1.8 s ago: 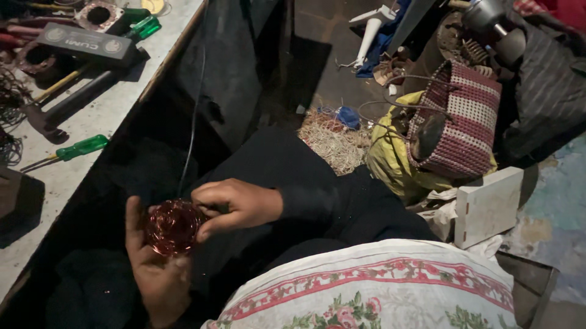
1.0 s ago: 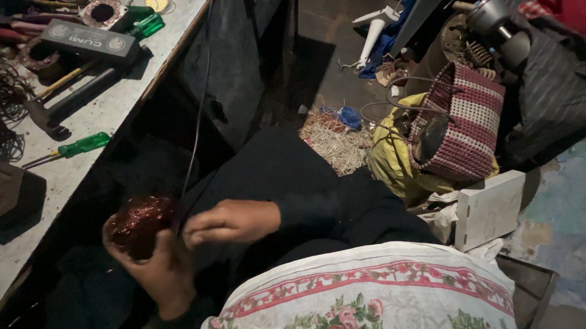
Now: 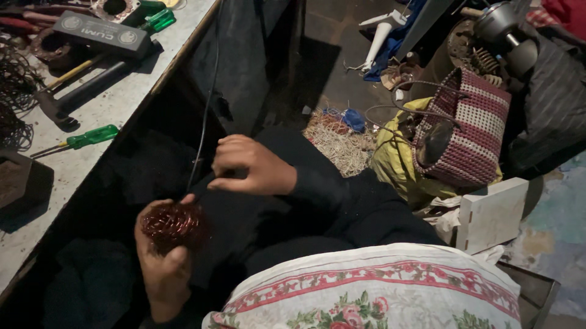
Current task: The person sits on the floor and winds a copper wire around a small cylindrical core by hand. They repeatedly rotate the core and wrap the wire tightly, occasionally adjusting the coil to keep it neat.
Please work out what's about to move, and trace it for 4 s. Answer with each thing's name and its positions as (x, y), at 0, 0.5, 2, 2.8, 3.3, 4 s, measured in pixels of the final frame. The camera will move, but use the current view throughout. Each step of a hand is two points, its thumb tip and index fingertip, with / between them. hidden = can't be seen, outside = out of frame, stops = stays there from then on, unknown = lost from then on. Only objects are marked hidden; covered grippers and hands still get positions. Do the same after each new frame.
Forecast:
ball of copper wire: (174, 227) (163, 211) (177, 242) (189, 247) (178, 227) (141, 247)
left hand: (185, 242)/(165, 201) (197, 213)/(133, 206) (183, 260)/(162, 216) (172, 271)/(185, 218) (187, 240)/(154, 210) (100, 271)/(144, 216)
right hand: (213, 189)/(221, 179) (209, 214)/(194, 195) (233, 237)/(186, 204) (215, 187)/(195, 176) (214, 195)/(209, 207) (205, 218)/(199, 216)

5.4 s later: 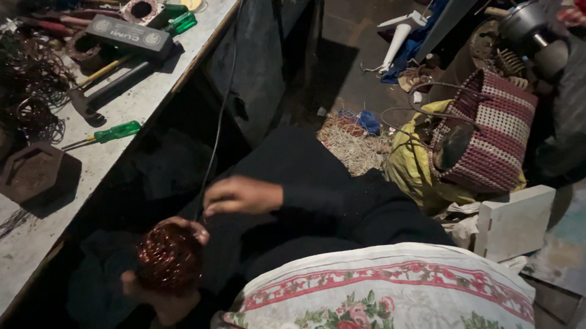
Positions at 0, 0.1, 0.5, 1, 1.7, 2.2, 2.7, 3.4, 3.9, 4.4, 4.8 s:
ball of copper wire: (170, 257) (175, 249) (213, 231) (158, 208) (185, 227) (140, 218) (154, 248) (105, 224) (182, 213) (174, 199) (143, 205)
left hand: (120, 278)/(176, 229) (137, 268)/(178, 223) (215, 245)/(206, 207) (180, 219)/(131, 209) (167, 245)/(179, 202) (173, 223)/(106, 228) (117, 277)/(153, 221) (111, 247)/(87, 223) (158, 220)/(170, 187) (201, 203)/(166, 179) (174, 203)/(128, 191)
right hand: (212, 215)/(209, 214) (215, 193)/(214, 193) (226, 161)/(227, 166) (245, 249)/(227, 252) (216, 185)/(220, 176) (207, 221)/(182, 205) (217, 160)/(209, 158) (202, 250)/(185, 251) (200, 179)/(187, 167) (197, 167)/(195, 159) (228, 174)/(219, 163)

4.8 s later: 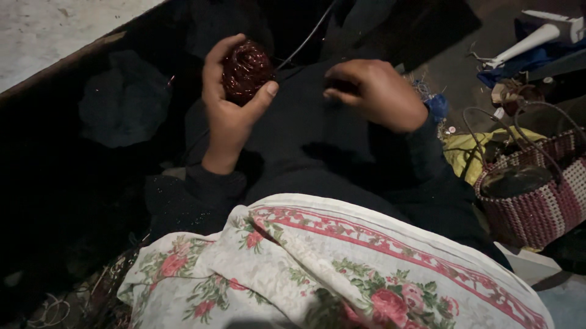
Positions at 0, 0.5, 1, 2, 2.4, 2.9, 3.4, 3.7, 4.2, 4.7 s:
ball of copper wire: (247, 71) (176, 70) (286, 84) (319, 98) (321, 94) (342, 91) (356, 112) (366, 117) (362, 109) (348, 92)
left hand: (277, 90)/(241, 45) (219, 91)/(151, 46) (296, 103)/(292, 50) (327, 129)/(322, 55) (336, 131)/(330, 51) (349, 117)/(349, 56) (362, 138)/(367, 92) (363, 144)/(371, 110) (366, 135)/(378, 84) (353, 119)/(355, 61)
right hand: (330, 95)/(329, 77) (353, 73)/(345, 46) (376, 130)/(356, 114) (331, 72)/(338, 56) (401, 72)/(431, 16) (398, 93)/outside (399, 85)/(416, 64) (385, 85)/(410, 48) (418, 60)/(416, 45) (372, 79)/(385, 43)

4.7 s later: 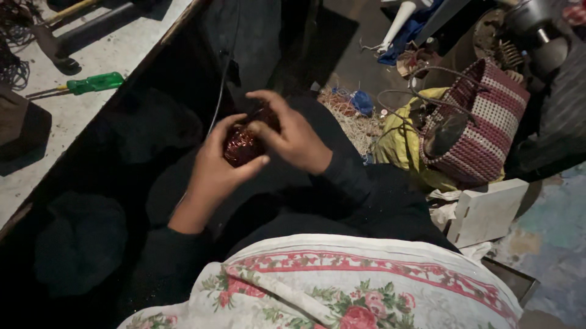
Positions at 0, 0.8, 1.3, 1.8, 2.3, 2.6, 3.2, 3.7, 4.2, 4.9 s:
ball of copper wire: (244, 143) (225, 146) (229, 135) (228, 135) (228, 136) (221, 143) (224, 157) (238, 176) (222, 183) (212, 151)
left hand: (262, 161)/(238, 116) (242, 164)/(209, 103) (246, 152)/(225, 118) (233, 159)/(226, 121) (207, 145)/(221, 125) (210, 149)/(217, 123) (193, 150)/(218, 134) (216, 148)/(245, 152) (210, 156)/(235, 151) (210, 152)/(206, 125)
right hand: (254, 126)/(251, 94) (232, 146)/(229, 132) (240, 132)/(231, 109) (226, 181)/(206, 139) (215, 171)/(204, 139) (219, 168)/(215, 124) (218, 192)/(208, 155) (244, 213)/(230, 174) (229, 217)/(215, 188) (237, 161)/(202, 126)

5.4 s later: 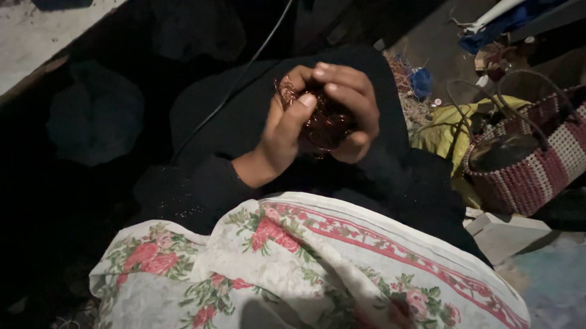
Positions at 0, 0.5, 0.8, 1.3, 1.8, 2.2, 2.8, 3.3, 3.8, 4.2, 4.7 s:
ball of copper wire: (322, 117) (318, 105) (316, 87) (297, 88) (283, 68) (291, 85) (293, 95) (305, 84) (313, 109) (308, 109) (303, 103)
left hand: (309, 101)/(325, 87) (289, 90)/(259, 31) (307, 115)/(293, 45) (327, 116)/(295, 53) (289, 72)/(283, 35) (287, 96)/(264, 26) (313, 128)/(280, 38) (293, 115)/(280, 26) (307, 173)/(309, 45) (324, 155)/(304, 38) (313, 134)/(298, 35)
right hand: (363, 140)/(330, 83) (363, 133)/(328, 84) (360, 105)/(325, 61) (354, 103)/(304, 68) (307, 111)/(315, 36) (303, 118)/(303, 51) (307, 118)/(292, 65) (327, 81)/(291, 49) (328, 106)/(300, 79) (316, 116)/(304, 69) (320, 108)/(320, 61)

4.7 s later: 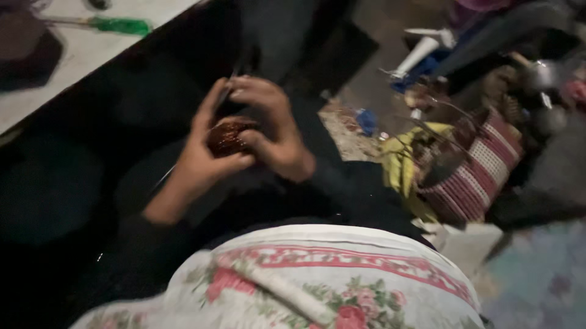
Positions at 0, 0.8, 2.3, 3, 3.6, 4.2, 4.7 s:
ball of copper wire: (233, 137) (222, 148) (138, 104) (239, 130) (234, 128) (183, 103) (168, 102)
left hand: (249, 163)/(221, 83) (247, 161)/(222, 90) (79, 104)/(124, 76) (253, 141)/(235, 107) (256, 142)/(230, 105) (200, 108)/(182, 81) (116, 94)/(137, 73)
right hand: (244, 138)/(236, 100) (242, 146)/(229, 146) (221, 179)/(218, 185) (245, 104)/(244, 106) (244, 102)/(236, 102) (226, 141)/(214, 117) (222, 153)/(216, 161)

